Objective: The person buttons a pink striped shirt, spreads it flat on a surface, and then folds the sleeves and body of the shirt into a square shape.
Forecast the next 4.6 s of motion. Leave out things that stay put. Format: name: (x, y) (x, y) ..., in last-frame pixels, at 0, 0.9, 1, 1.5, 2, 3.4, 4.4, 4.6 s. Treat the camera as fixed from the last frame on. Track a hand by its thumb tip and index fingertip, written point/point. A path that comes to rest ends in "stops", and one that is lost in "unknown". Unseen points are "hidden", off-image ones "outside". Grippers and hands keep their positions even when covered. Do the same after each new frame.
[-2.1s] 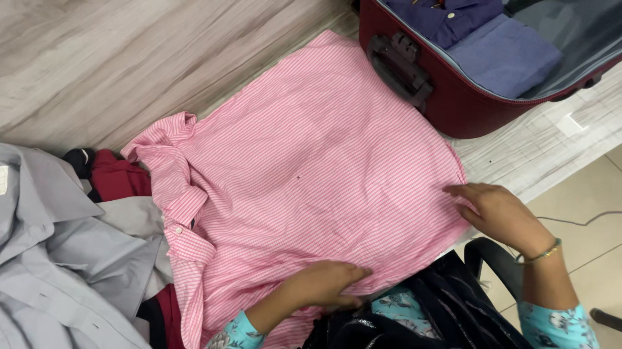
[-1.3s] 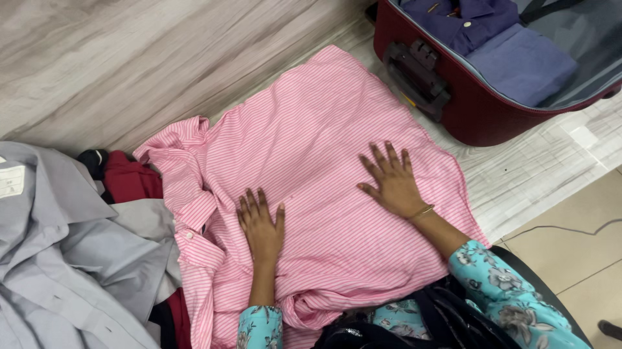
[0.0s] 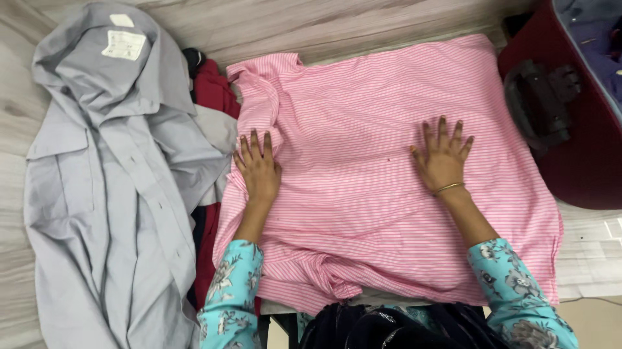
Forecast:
pink striped shirt: (384, 170) (385, 168) (386, 168) (382, 172) (380, 174) (392, 159) (393, 148) (406, 146)
left hand: (276, 164)/(266, 134) (276, 163)/(269, 143) (289, 171)/(281, 150) (247, 146)/(238, 127) (187, 118)/(182, 116) (279, 108)/(244, 88) (304, 94)/(286, 71) (368, 156)/(357, 126)
right hand: (410, 148)/(425, 122) (356, 159)/(366, 131) (356, 159)/(366, 132) (356, 160)/(366, 134) (358, 161)/(368, 134) (450, 73)/(474, 47) (440, 112)/(448, 78) (469, 175)/(476, 144)

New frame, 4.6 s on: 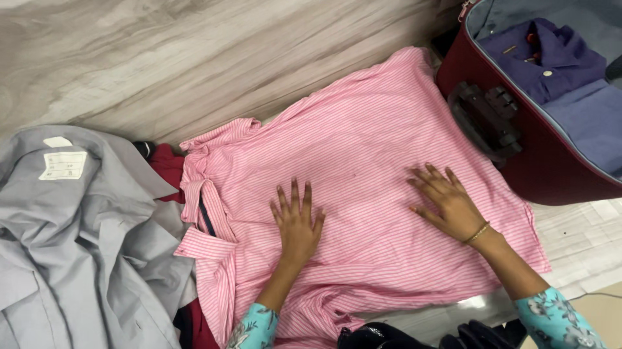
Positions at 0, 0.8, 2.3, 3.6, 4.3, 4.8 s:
pink striped shirt: (350, 192) (330, 200) (332, 199) (342, 204) (341, 210) (325, 195)
left hand: (318, 207)/(300, 181) (356, 212)/(336, 185) (342, 207)/(318, 185) (355, 324)/(353, 309) (359, 339)/(357, 324) (313, 211)/(302, 206)
right hand: (412, 208)/(410, 177) (414, 177)/(421, 153) (394, 219)/(395, 186) (457, 288)/(455, 271) (507, 262)/(497, 256) (455, 171)/(450, 168)

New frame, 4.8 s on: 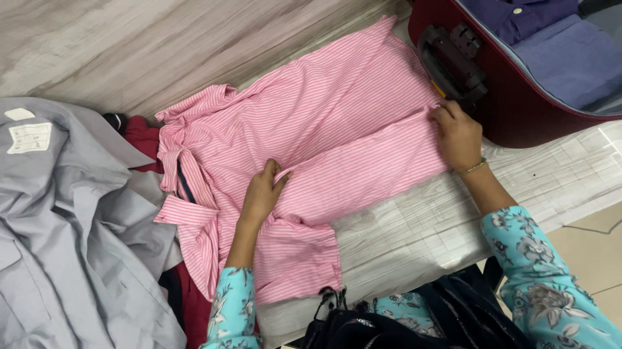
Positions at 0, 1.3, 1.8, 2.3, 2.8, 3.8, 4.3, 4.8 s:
pink striped shirt: (301, 155) (312, 145) (322, 146) (323, 149) (315, 152) (309, 146) (303, 143) (305, 143)
left hand: (290, 173)/(278, 169) (382, 172)/(359, 140) (384, 172)/(375, 145) (236, 221)/(226, 216) (173, 260)/(139, 250) (298, 243)/(303, 233) (202, 186)/(191, 174) (217, 261)/(200, 253)
right hand: (438, 119)/(432, 116) (397, 147)/(402, 119) (375, 150)/(379, 122) (386, 153)/(382, 119) (380, 152)/(387, 119) (377, 155)/(384, 123) (373, 154)/(380, 124) (371, 156)/(378, 125)

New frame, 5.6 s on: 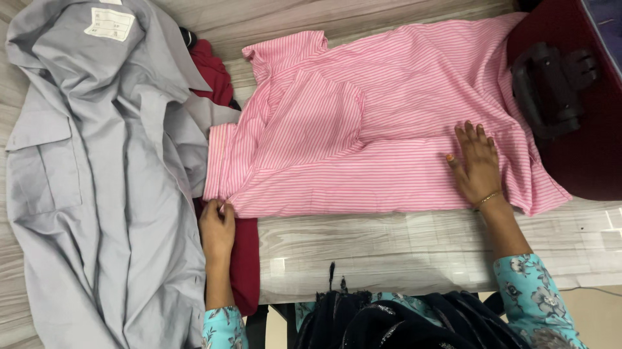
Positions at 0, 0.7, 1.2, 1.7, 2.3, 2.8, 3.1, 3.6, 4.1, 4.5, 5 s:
pink striped shirt: (381, 124) (386, 122) (387, 125) (390, 120) (384, 124) (394, 123) (398, 122) (395, 122) (396, 119) (391, 127) (380, 145)
left hand: (226, 200)/(222, 203) (237, 190)/(220, 185) (367, 203)/(363, 171) (313, 187)/(293, 161) (307, 92)/(289, 80) (356, 124)/(353, 109) (397, 210)/(409, 188) (303, 203)/(312, 179) (388, 167)/(384, 141) (369, 169)/(361, 139) (315, 185)/(308, 158)
right hand: (447, 155)/(458, 127) (405, 185)/(411, 150) (365, 215)/(359, 186) (390, 174)/(405, 140) (390, 171)/(405, 138) (407, 164)/(418, 144) (407, 167)/(414, 131) (416, 187)/(409, 148) (423, 160)/(435, 132) (402, 168)/(417, 138) (371, 180)/(383, 151)

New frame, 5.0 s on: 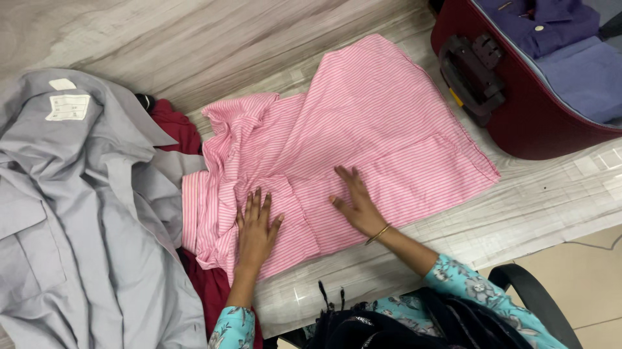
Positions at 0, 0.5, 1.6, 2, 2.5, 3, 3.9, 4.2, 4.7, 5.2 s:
pink striped shirt: (332, 165) (337, 168) (334, 195) (332, 187) (330, 195) (331, 196) (342, 207) stops
left hand: (282, 216)/(269, 192) (326, 209)/(314, 180) (276, 129)/(264, 109) (278, 125)/(263, 105) (262, 131)/(260, 118) (258, 183)/(256, 174) (282, 225)/(290, 219) (331, 232)/(312, 203) (347, 200)/(328, 173) (342, 203)/(323, 176)
right hand: (331, 199)/(337, 170) (421, 165)/(429, 135) (370, 129)/(376, 102) (395, 90)/(384, 75) (392, 64)/(393, 62) (461, 107)/(448, 97) (468, 186)/(462, 182) (417, 185)/(409, 167) (389, 162)/(401, 132) (396, 152)/(417, 122)

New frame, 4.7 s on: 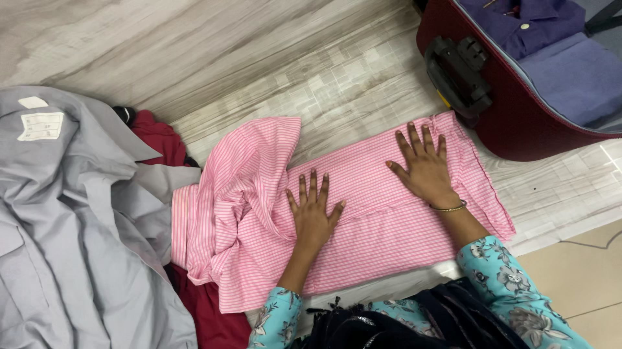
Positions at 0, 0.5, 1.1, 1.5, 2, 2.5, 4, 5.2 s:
pink striped shirt: (340, 211) (338, 211) (347, 205) (349, 202) (361, 198) (374, 197) (370, 211) (368, 209)
left hand: (344, 201)/(325, 175) (339, 205)/(320, 177) (322, 226)/(318, 198) (258, 217)/(251, 195) (247, 195)/(237, 174) (226, 186)/(220, 180) (207, 196)/(213, 193) (211, 192)/(210, 186)
right hand: (387, 163)/(398, 131) (393, 152)/(415, 121) (369, 196)/(372, 163) (371, 181)/(380, 150) (376, 171)/(379, 145) (362, 119)/(355, 105) (312, 286)/(297, 256) (308, 293)/(302, 284)

